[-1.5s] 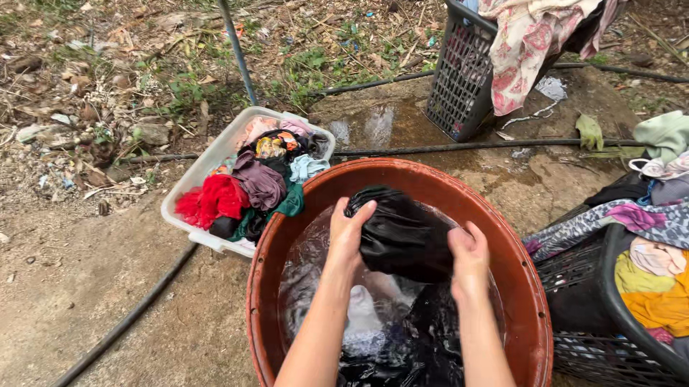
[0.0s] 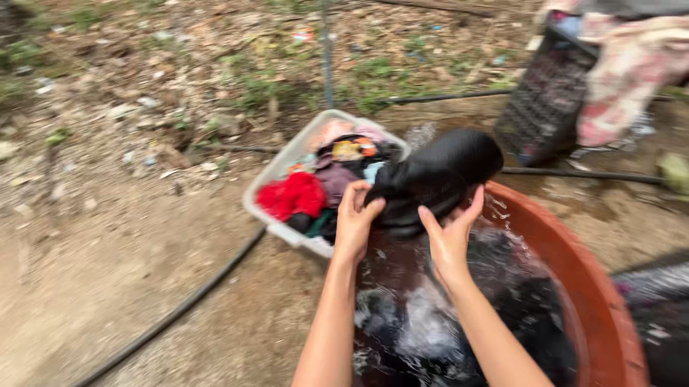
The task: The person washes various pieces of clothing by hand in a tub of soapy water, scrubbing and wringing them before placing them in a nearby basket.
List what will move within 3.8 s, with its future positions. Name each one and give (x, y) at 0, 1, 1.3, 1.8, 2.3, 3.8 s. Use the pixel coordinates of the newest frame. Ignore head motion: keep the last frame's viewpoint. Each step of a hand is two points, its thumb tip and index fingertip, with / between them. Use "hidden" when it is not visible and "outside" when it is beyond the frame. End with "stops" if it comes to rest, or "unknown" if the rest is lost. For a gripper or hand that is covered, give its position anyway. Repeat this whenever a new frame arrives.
large black satin garment: (436, 181) (308, 165) (312, 181) stops
navy blue garment: hidden (381, 310) (381, 310) (381, 310) (404, 307) (415, 255)
left hand: (385, 202)/(373, 187) (317, 225)/(310, 188) (314, 223)/(300, 190) (346, 216)/(342, 193) (388, 251)/(394, 245) (374, 239)/(372, 234)
right hand: (421, 211)/(479, 184) (334, 201)/(332, 174) (337, 197)/(332, 174) (368, 327)/(367, 306) (415, 286)/(415, 273) (460, 269)/(465, 265)

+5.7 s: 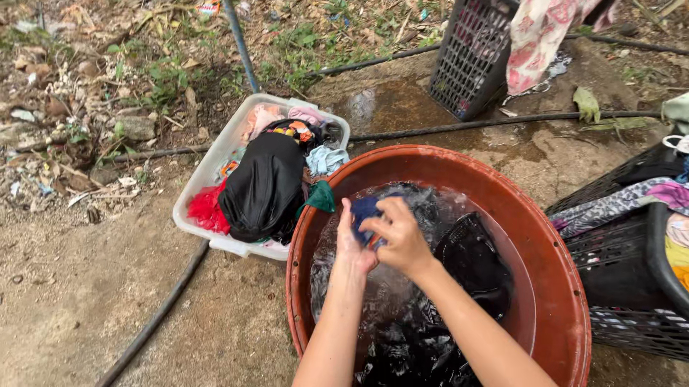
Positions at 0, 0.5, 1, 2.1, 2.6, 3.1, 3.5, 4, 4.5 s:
navy blue garment: (366, 215) (374, 220) (358, 226) (237, 172) stops
pale pink garment: hidden hidden hidden (365, 263) (365, 261) (393, 215) (392, 253) (375, 246) (374, 228)
left hand: (341, 199)/(364, 199) (362, 209)/(361, 211) (341, 209)/(335, 217) (264, 214)/(257, 205) (352, 214)/(357, 213) (366, 201)/(371, 197) (381, 217)/(384, 227) (367, 253)/(358, 239) (345, 227)/(371, 232)
right hand: (379, 237)/(366, 226) (397, 212)/(387, 206) (364, 215)/(355, 213) (362, 297)/(371, 277) (373, 239)/(372, 246) (426, 191)/(415, 193) (403, 234)/(390, 236) (383, 264)/(388, 245) (395, 225)/(392, 213)

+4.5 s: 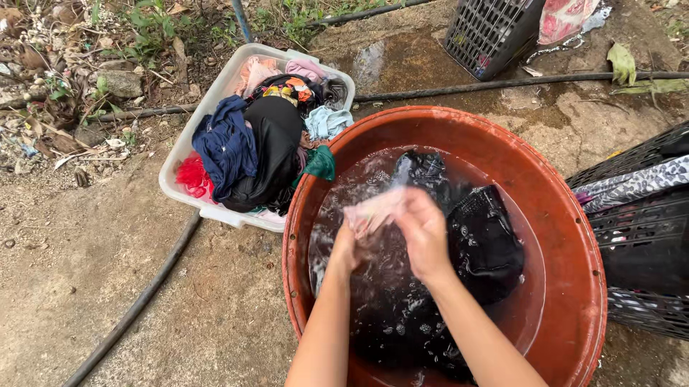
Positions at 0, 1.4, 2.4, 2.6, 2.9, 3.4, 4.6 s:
pale pink garment: (376, 212) (312, 130) (308, 89) stops
small charcoal and white garment: (420, 174) (420, 174) (416, 230) (380, 228) (403, 211) (405, 212) (391, 224)
left hand: (345, 208)/(373, 214) (256, 138)/(290, 117) (331, 174)/(337, 169) (361, 206)/(365, 202) (381, 209)/(392, 212) (398, 186)/(409, 184) (378, 204)/(379, 207)
right hand: (398, 211)/(395, 197) (354, 121)/(345, 109) (385, 240)/(383, 217) (392, 239)/(390, 220) (430, 222)/(418, 199) (397, 219)/(408, 184) (391, 199)/(391, 209)

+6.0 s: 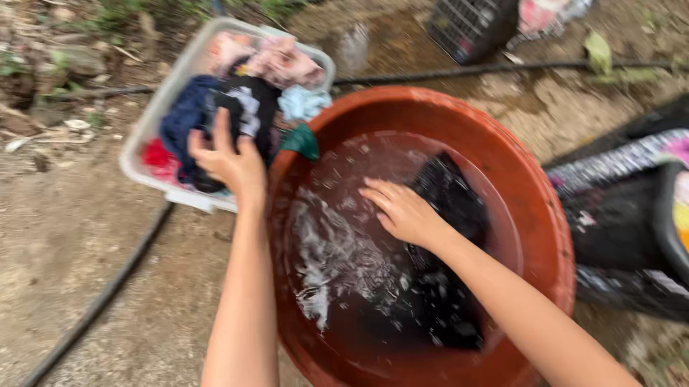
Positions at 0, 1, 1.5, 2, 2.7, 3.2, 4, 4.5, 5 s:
black cloth garment: (436, 301) (472, 249) (520, 243) (540, 226) (398, 220) (410, 229) (501, 217) (534, 211) (498, 229)
left hand: (242, 139)/(219, 107) (372, 227)/(368, 223) (429, 205)/(423, 193) (515, 200)/(493, 199) (385, 234)/(375, 202) (413, 248)/(396, 205) (470, 193)/(482, 171) (417, 178)/(432, 168) (407, 193)/(424, 156)
right hand: (381, 218)/(364, 192) (426, 213)/(424, 203) (514, 177)/(521, 151) (493, 199)/(466, 192) (425, 243)/(432, 213) (430, 220)/(434, 209) (420, 233)/(440, 200) (473, 215)/(500, 206) (503, 218)/(476, 201)

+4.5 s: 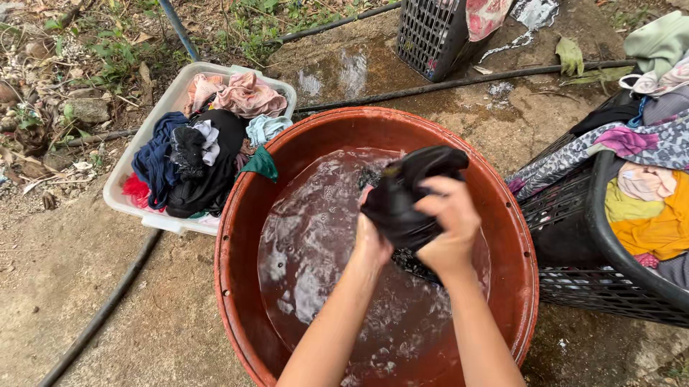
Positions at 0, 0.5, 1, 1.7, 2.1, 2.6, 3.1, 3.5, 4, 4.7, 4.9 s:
black cloth garment: (411, 199) (382, 217) (384, 260) (239, 176) (172, 176) (186, 165) (198, 190) stops
black garment with purple trim: (415, 261) (415, 261) (415, 261) (415, 261) (415, 261) (415, 261) (415, 261) (415, 261) (397, 233) (399, 215) (363, 202)
left hand: (370, 188)/(385, 178) (348, 200)/(364, 166) (394, 261)/(404, 254) (222, 164)/(218, 161) (191, 172)/(153, 145) (218, 182)/(193, 145) (219, 192)/(189, 157) (346, 187)/(326, 149) (374, 249)/(362, 231) (358, 182)/(385, 182) (352, 183)/(345, 178)
right hand: (403, 215)/(420, 204) (439, 217)/(416, 203) (387, 235)/(366, 234) (301, 183)/(305, 148) (224, 186)/(199, 143) (240, 180)/(211, 132) (237, 186)/(234, 152) (373, 238)/(392, 201) (404, 270)/(406, 246) (413, 234)/(398, 203) (400, 243)/(406, 200)

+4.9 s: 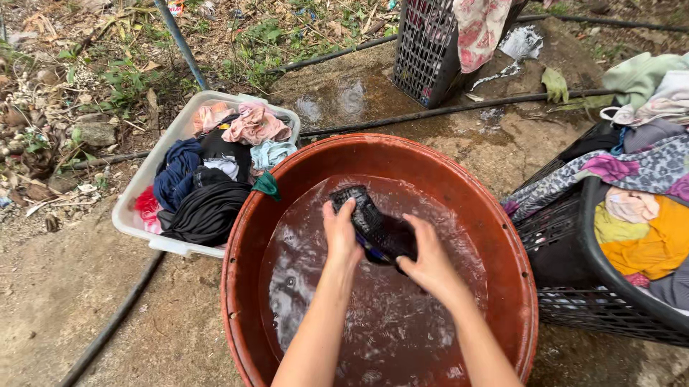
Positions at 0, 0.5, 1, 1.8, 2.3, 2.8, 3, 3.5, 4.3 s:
black garment with purple trim: (375, 226) (395, 211) (402, 228) (380, 249) (181, 151) (152, 168) (155, 185) stops
left hand: (354, 201)/(347, 197) (359, 200)/(364, 196) (377, 192)/(388, 199) (381, 223)/(377, 232) (182, 169)/(187, 166) (215, 202)/(187, 176) (216, 205)/(189, 179) (336, 217)/(322, 181) (601, 191)/(597, 135)
right hand: (400, 260)/(406, 218) (412, 217)/(414, 192) (426, 226)/(418, 214) (386, 232)/(371, 233) (254, 160)/(266, 125) (235, 203)/(224, 177) (236, 206)/(227, 180) (391, 165)/(387, 137) (616, 200)/(680, 175)

